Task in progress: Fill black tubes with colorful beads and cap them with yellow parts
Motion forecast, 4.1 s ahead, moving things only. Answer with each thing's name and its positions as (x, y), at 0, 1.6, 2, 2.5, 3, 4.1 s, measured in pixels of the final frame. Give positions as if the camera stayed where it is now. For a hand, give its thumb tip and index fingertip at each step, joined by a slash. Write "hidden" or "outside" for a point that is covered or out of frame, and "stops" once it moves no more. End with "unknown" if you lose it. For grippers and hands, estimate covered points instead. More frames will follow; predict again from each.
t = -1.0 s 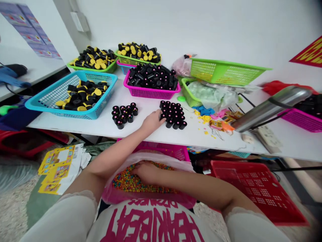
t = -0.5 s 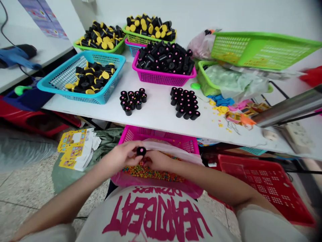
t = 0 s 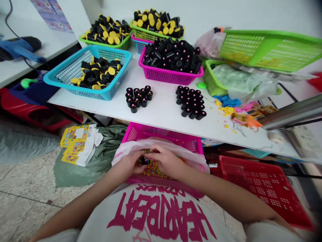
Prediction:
black tube with pink dot: (144, 160) (136, 108) stops
black tube with pink dot: hidden (180, 98) (174, 102) (143, 163) (145, 159) (129, 102)
left hand: (143, 165)/(148, 156) (178, 103)/(178, 93) (173, 109)/(174, 98) (143, 168)/(147, 163) (146, 165)/(149, 161) (136, 111)/(127, 102)

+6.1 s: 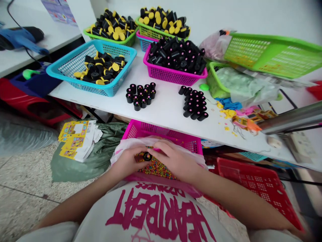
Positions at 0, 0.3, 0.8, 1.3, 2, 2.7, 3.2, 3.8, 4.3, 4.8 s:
black tube with pink dot: (147, 157) (145, 156) (145, 158) (140, 131) (135, 104) (135, 104) (135, 104) (135, 104) (135, 104) hidden
black tube with pink dot: (182, 90) (182, 90) (182, 90) (182, 90) (182, 90) (181, 95) (148, 156) (150, 155) (144, 148) (133, 102)
small pink scoop: hidden hidden (159, 160) (158, 157) hidden hidden (152, 156) hidden hidden hidden
left hand: (150, 161)/(151, 153) (149, 160)/(147, 152) (143, 156)/(147, 152) unknown
right hand: (156, 156)/(148, 151) (168, 152)/(155, 149) (165, 161)/(154, 158) (165, 163)/(156, 162) (143, 163)/(142, 163) (150, 161)/(143, 158) (157, 157)/(149, 153) (156, 160)/(148, 157) (169, 159)/(158, 161) (152, 162)/(150, 161)

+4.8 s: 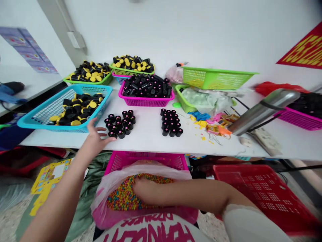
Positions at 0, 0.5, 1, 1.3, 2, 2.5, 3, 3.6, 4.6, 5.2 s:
black tube with pink dot: (163, 112) (163, 113) (143, 139) (130, 196) (121, 182) (110, 137) (110, 137) (110, 137) (110, 137) hidden
black tube with pink dot: hidden hidden hidden hidden hidden hidden (164, 118) (142, 154) (132, 193) (107, 141)
left hand: (114, 135)/(97, 119) (159, 114)/(165, 108) (143, 146)/(144, 139) (130, 202)/(130, 195) (123, 187)/(122, 177) (110, 139)/(100, 127) (161, 118)/(166, 115) (142, 157)/(147, 149) (131, 202)/(136, 191) (111, 144)/(103, 130)
right hand: (142, 194)/(140, 194) (135, 197)/(132, 195) (141, 193)/(133, 190) (140, 190)/(134, 188) unknown

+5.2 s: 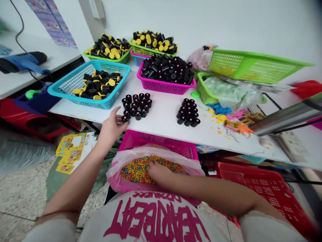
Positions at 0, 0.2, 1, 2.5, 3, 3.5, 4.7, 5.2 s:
black tube with pink dot: (124, 119) (130, 114) (130, 114) (130, 114) hidden hidden hidden hidden
black tube with pink dot: hidden hidden (181, 109) (143, 166) (125, 117) (129, 117) stops
black tube with pink dot: hidden hidden hidden hidden hidden (183, 114) (142, 169) (141, 166)
left hand: (128, 122)/(121, 108) (130, 118)/(122, 102) (179, 110)/(181, 106) (142, 172)/(144, 163) (127, 121)/(123, 116) (174, 117)/(182, 113) (140, 174)/(145, 166) (141, 171)/(148, 162)
right hand: (152, 171)/(150, 171) (149, 170)/(148, 171) (146, 173)/(141, 173) (164, 172)/(155, 168) (143, 159)/(138, 156) (141, 167)/(136, 168) (147, 169)/(139, 166) (146, 172)/(141, 170)

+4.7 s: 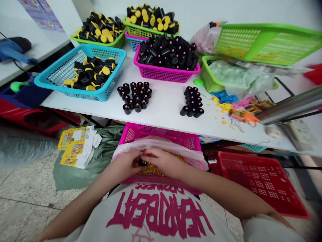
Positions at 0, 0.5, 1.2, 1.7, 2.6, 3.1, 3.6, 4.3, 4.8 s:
black tube with pink dot: (143, 161) (142, 159) (141, 160) (133, 138) (126, 108) stops
black tube with pink dot: (184, 111) (184, 111) (184, 111) (184, 111) (184, 111) (172, 123) (140, 167) (142, 161) (127, 129)
small pink scoop: hidden hidden hidden (158, 149) hidden hidden hidden (148, 160) hidden
left hand: (142, 166)/(146, 159) (142, 164)/(149, 155) (144, 163)/(150, 153) (134, 146)/(135, 134) (156, 111)/(154, 100) (174, 130)/(175, 114) (141, 172)/(145, 165) (144, 166)/(148, 156) (131, 135)/(130, 126)
right hand: (148, 161)/(140, 159) (148, 165)/(142, 163) (149, 164)/(144, 163) (160, 150)/(154, 145) (155, 167)/(153, 167) (149, 165)/(139, 163) (151, 162)/(143, 161) (149, 167)/(143, 166) unknown

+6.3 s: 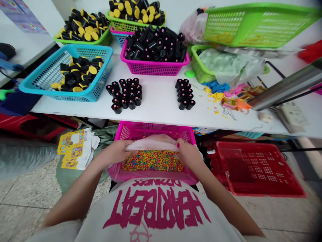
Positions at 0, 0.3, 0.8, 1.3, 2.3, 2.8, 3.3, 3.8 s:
small pink scoop: (178, 144) (186, 144) (184, 143) (181, 143) (196, 136) (195, 135) (195, 133) (191, 132)
plastic bag of colorful beads: (153, 159) (153, 159) (152, 160) (152, 160) (154, 155) (154, 155) (156, 151) (155, 151)
pink plastic basket: (154, 151) (154, 151) (154, 151) (154, 151) (155, 147) (155, 146) (157, 143) (155, 142)
left hand: (134, 151)/(136, 150) (131, 149)/(136, 147) (138, 152)/(138, 152) (132, 146)/(135, 135) (130, 140)/(120, 123) (131, 142)/(127, 126) (137, 138)/(134, 128) (135, 132)/(132, 124)
right hand: (180, 153)/(178, 146) (181, 150)/(184, 148) (180, 151)/(183, 146) (180, 148)/(179, 146) (189, 141)/(193, 137) (187, 141)/(188, 137) (191, 138)/(189, 134) (189, 139)/(187, 134)

